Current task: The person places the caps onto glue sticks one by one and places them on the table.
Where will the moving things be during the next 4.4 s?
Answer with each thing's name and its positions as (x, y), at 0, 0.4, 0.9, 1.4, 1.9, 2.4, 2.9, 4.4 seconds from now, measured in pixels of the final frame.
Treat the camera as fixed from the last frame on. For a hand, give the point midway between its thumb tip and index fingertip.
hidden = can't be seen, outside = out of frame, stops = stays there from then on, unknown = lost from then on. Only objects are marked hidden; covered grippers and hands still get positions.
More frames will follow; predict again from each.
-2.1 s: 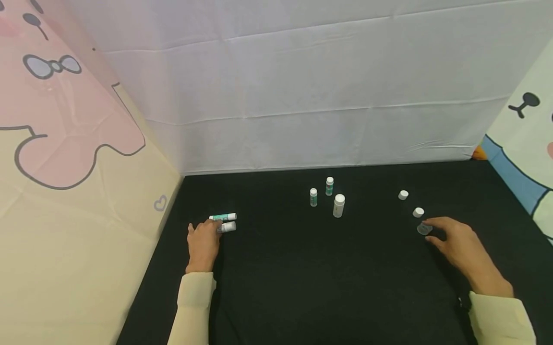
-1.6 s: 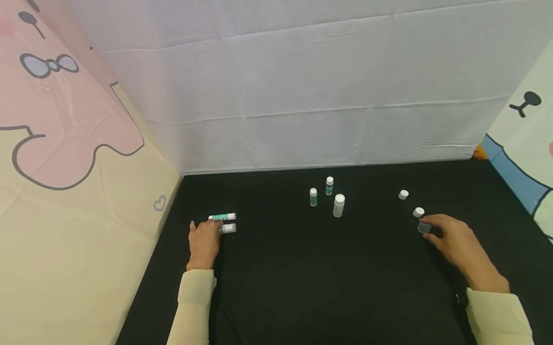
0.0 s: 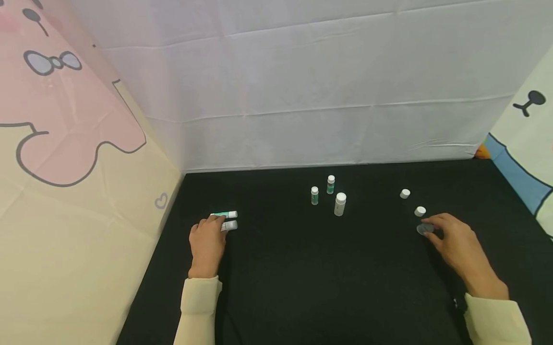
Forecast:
clear plastic cap: (425, 228) (419, 228) (408, 228) (396, 228) (386, 230) (378, 229) (373, 231) (362, 234)
left hand: (224, 225) (245, 220) (265, 218) (284, 219) (296, 217) (307, 218) (316, 217) (331, 208)
right hand: (423, 230) (417, 228) (406, 228) (394, 228) (384, 229) (377, 230) (371, 231) (362, 236)

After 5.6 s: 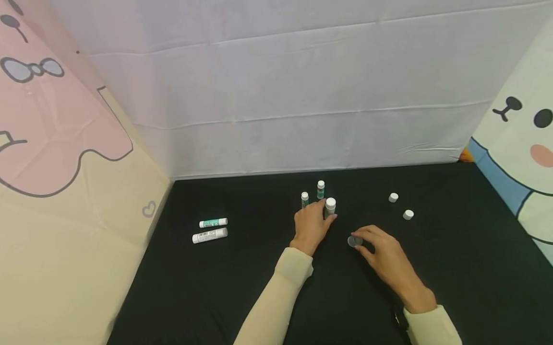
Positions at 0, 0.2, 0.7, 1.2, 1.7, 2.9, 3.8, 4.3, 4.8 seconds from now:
large white glue stick: (330, 209) (330, 209) (331, 210) (332, 216) (329, 221) (311, 230) (306, 234) stops
clear plastic cap: (354, 241) (355, 240) (354, 241) (355, 241) (354, 241) (349, 239) (339, 238) (333, 238) (328, 239)
left hand: (331, 208) (332, 209) (333, 211) (335, 215) (330, 218) (312, 228) (308, 231) stops
right hand: (353, 242) (354, 242) (353, 242) (353, 242) (352, 242) (348, 240) (338, 241) (333, 243) (330, 244)

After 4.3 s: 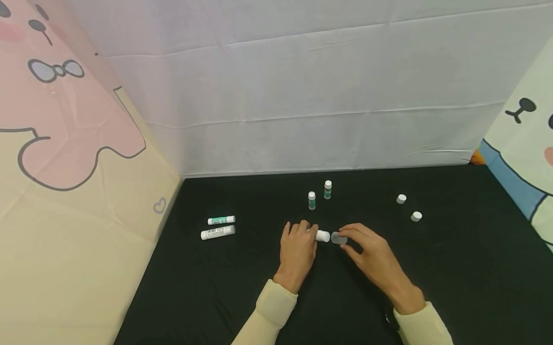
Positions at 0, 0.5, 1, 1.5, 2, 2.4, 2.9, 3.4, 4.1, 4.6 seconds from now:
clear plastic cap: (339, 238) (334, 238) (333, 238) (329, 238) (326, 239) stops
right hand: (339, 242) (336, 243) (334, 243) (331, 242) (329, 242) (329, 242) (329, 240) (330, 241) (328, 237) (333, 237)

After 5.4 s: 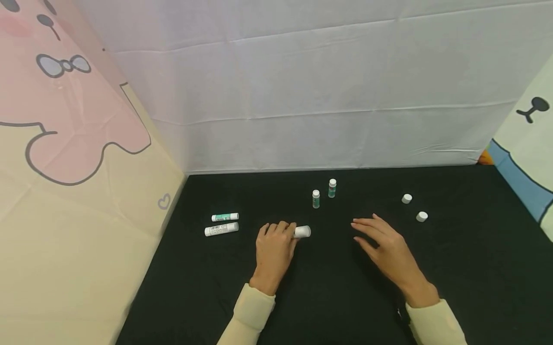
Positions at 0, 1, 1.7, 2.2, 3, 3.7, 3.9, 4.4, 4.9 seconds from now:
large white glue stick: (292, 233) (264, 236) (243, 238) (229, 242) (218, 245) stops
clear plastic cap: (303, 231) (276, 233) (253, 235) (240, 239) (227, 242) stops
left hand: (296, 231) (268, 234) (247, 237) (232, 241) (218, 244) (215, 244) stops
right hand: (353, 233) (373, 230) (382, 226) (388, 224) (403, 226) (418, 223) (423, 221) (427, 219) (428, 218)

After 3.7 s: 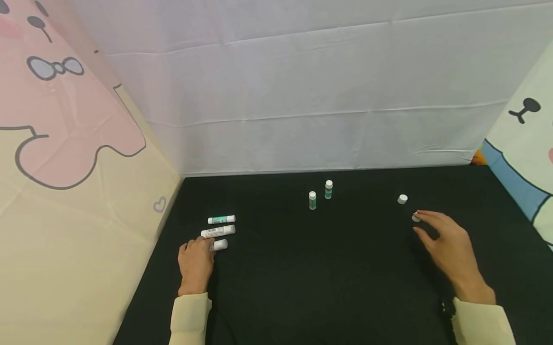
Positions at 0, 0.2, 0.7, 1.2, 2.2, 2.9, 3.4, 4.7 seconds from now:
small white cap: (416, 217) (416, 217) (416, 217) (416, 217) (418, 218) (418, 218) (419, 219) (388, 225)
left hand: (211, 247) (211, 247) (210, 247) (207, 248) (230, 231) (261, 219) (276, 217) (295, 209)
right hand: (414, 223) (419, 221) (423, 220) (424, 218) (417, 220) (417, 220) (417, 219) (384, 224)

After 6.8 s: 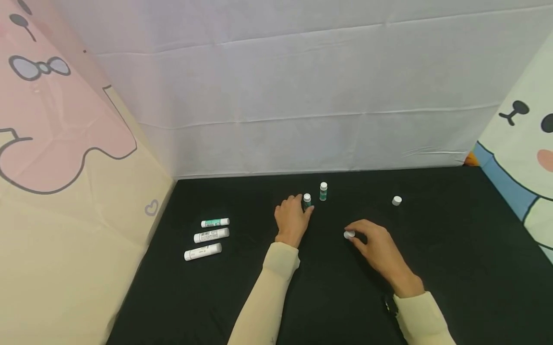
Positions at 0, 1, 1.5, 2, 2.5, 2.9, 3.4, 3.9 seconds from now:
small white cap: (349, 234) (351, 235) (349, 235) (345, 233) (340, 236) (334, 239) (329, 238) (325, 239)
small green and white glue stick: (307, 202) (307, 204) (307, 208) (307, 213) (310, 222) (310, 229) (312, 233) (315, 236)
left hand: (307, 202) (309, 203) (308, 205) (307, 211) (308, 219) (309, 226) (310, 230) (314, 234)
right hand: (348, 234) (350, 235) (347, 235) (344, 235) (338, 238) (333, 241) (330, 241) (326, 242)

